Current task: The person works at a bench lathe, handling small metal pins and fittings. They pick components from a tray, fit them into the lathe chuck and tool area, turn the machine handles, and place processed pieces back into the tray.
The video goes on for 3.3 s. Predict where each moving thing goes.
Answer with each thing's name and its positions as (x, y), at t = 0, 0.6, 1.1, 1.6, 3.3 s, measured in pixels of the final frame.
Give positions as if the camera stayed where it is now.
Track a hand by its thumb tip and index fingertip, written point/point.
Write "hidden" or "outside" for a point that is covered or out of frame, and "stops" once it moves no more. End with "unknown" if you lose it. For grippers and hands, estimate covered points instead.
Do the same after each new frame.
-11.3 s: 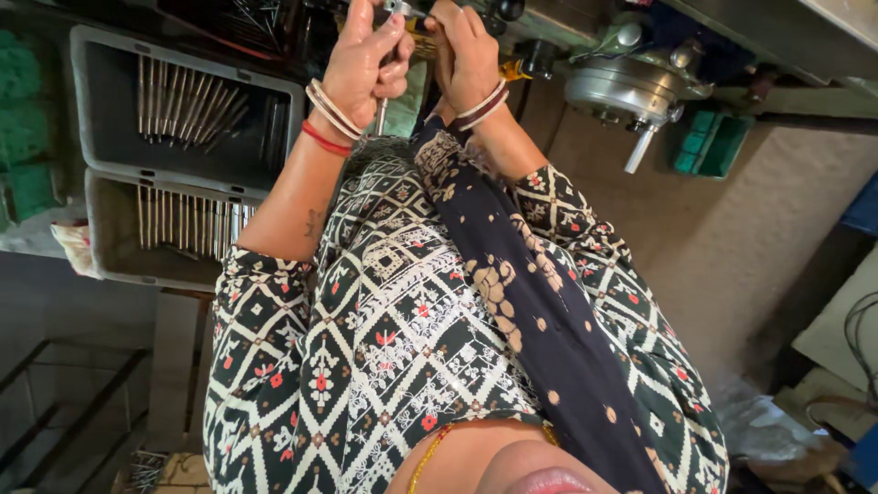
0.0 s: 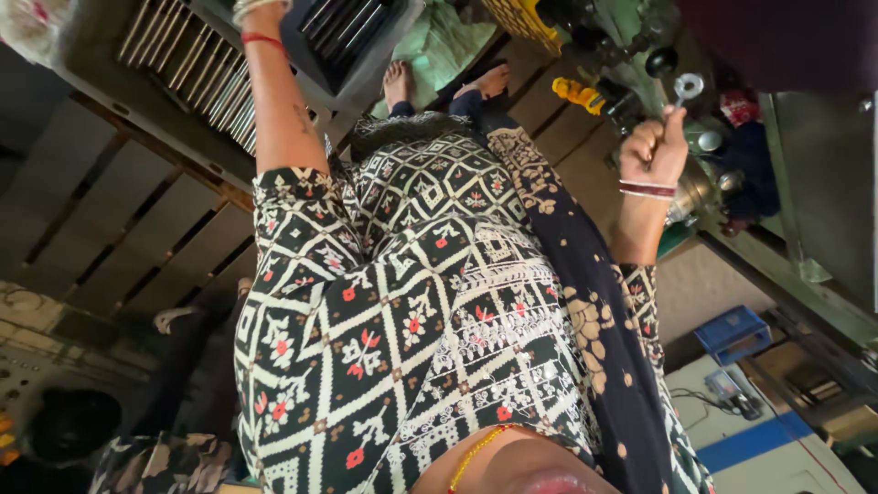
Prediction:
metal ring collar with a stem: (687, 86) hidden hidden hidden outside
slim steel pin: hidden (482, 55) hidden hidden outside
right hand: (689, 104)/(672, 109) (578, 2)/(561, 14) outside/(573, 7) (600, 18)/(587, 37) outside

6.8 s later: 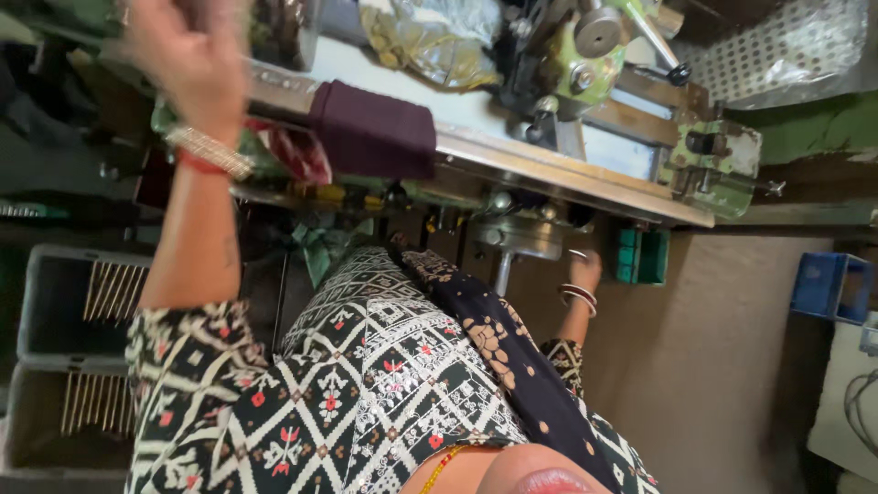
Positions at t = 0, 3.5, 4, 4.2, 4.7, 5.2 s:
metal ring collar with a stem: hidden (470, 204) (465, 204) (422, 200) (321, 200) (327, 209)
right hand: (575, 242)/(580, 237) (481, 206)/(477, 210) (476, 207)/(470, 210) (431, 206)/(423, 216) (330, 204)/(321, 215) (341, 205)/(334, 215)

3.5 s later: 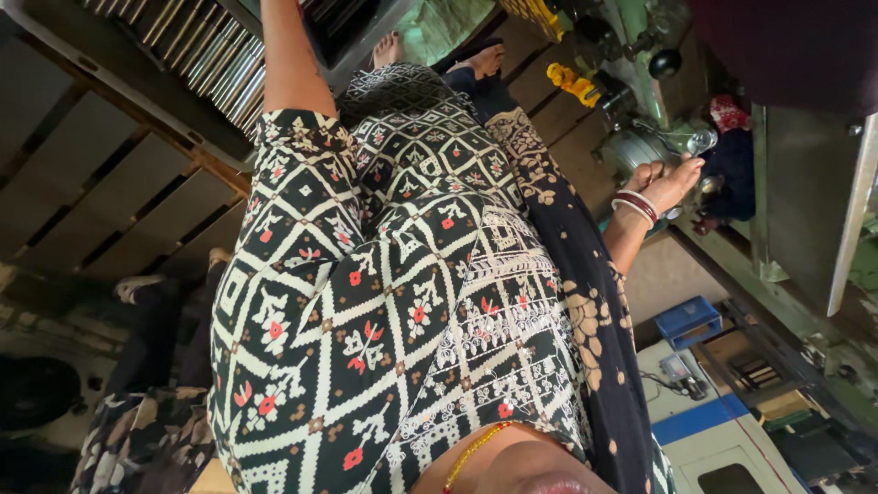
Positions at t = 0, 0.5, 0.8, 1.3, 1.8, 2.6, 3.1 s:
metal ring collar with a stem: (701, 140) (698, 136) (674, 96) (618, 6) (636, 40) (669, 105) hidden
slim steel pin: hidden hidden hidden (599, 17) (630, 49) (687, 106) outside
right hand: (714, 156)/(696, 149) (710, 152)/(692, 144) (675, 110)/(655, 112) (622, 23)/(596, 24) (658, 54)/(637, 55) (665, 105)/(645, 110) outside

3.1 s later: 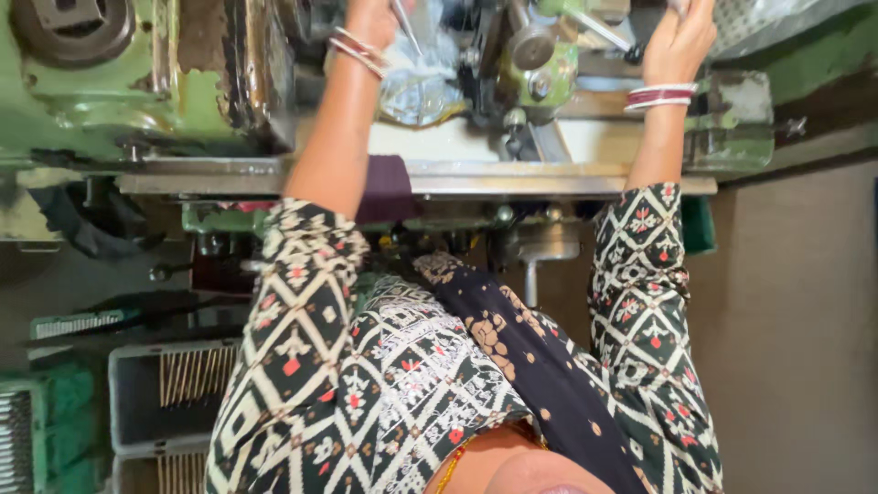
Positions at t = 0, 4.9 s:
slim steel pin: (405, 25) (136, 247)
left hand: outside (117, 259)/(124, 271)
right hand: outside (586, 177)/(587, 169)

